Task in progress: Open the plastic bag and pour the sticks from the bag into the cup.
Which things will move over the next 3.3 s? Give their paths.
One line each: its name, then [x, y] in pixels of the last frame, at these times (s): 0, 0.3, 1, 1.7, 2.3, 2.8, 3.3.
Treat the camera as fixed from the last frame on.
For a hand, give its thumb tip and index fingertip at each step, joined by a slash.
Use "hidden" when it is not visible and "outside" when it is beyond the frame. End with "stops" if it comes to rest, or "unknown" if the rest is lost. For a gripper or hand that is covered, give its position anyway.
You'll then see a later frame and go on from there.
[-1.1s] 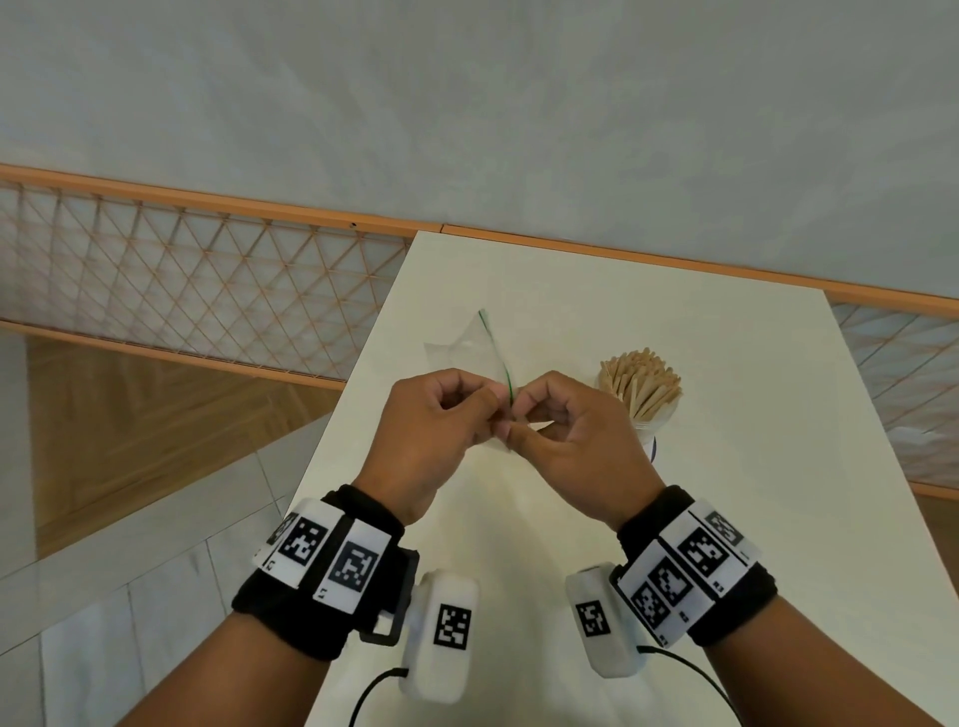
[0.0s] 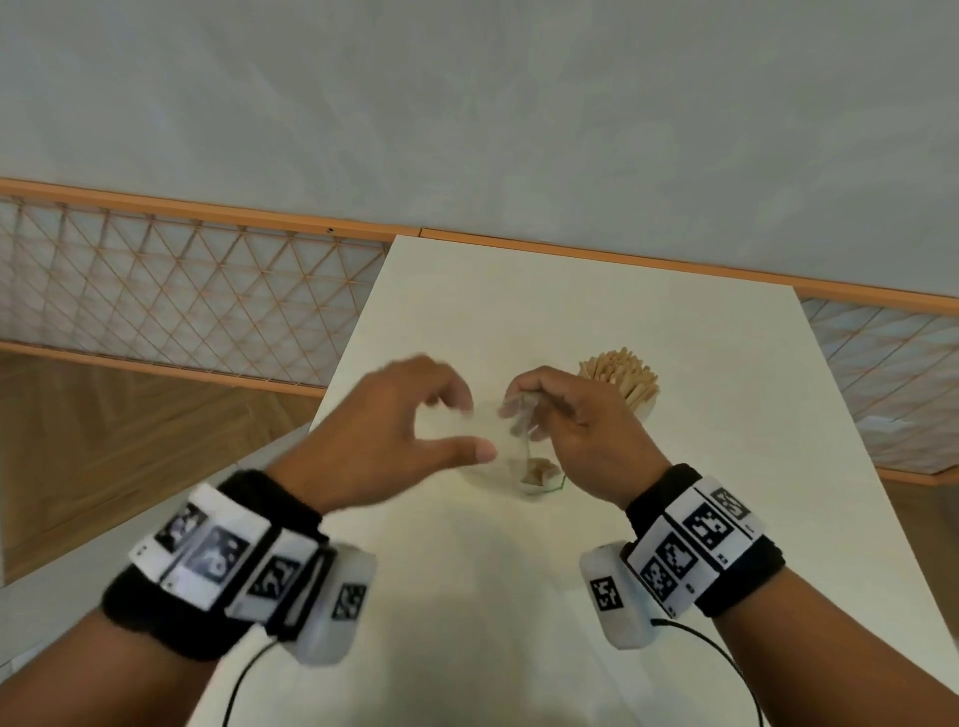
clear plastic zip bag: [517, 447] [517, 441] [517, 464] [532, 465] [547, 453] [539, 474] [491, 493]
bundle of wooden sticks: [539, 472] [521, 463] [491, 499] [514, 475] [571, 442] [648, 411] [693, 331]
left hand: [496, 451]/[481, 403] [507, 518]/[512, 454] [512, 454]/[482, 455] [532, 524]/[545, 417] [597, 479]/[598, 437] [523, 468]/[524, 481] [463, 484]/[463, 493]
right hand: [547, 405]/[511, 407] [551, 376]/[509, 377] [555, 474]/[523, 428] [546, 472]/[534, 469] [578, 394]/[549, 409] [679, 310]/[661, 354] [758, 220]/[717, 275]

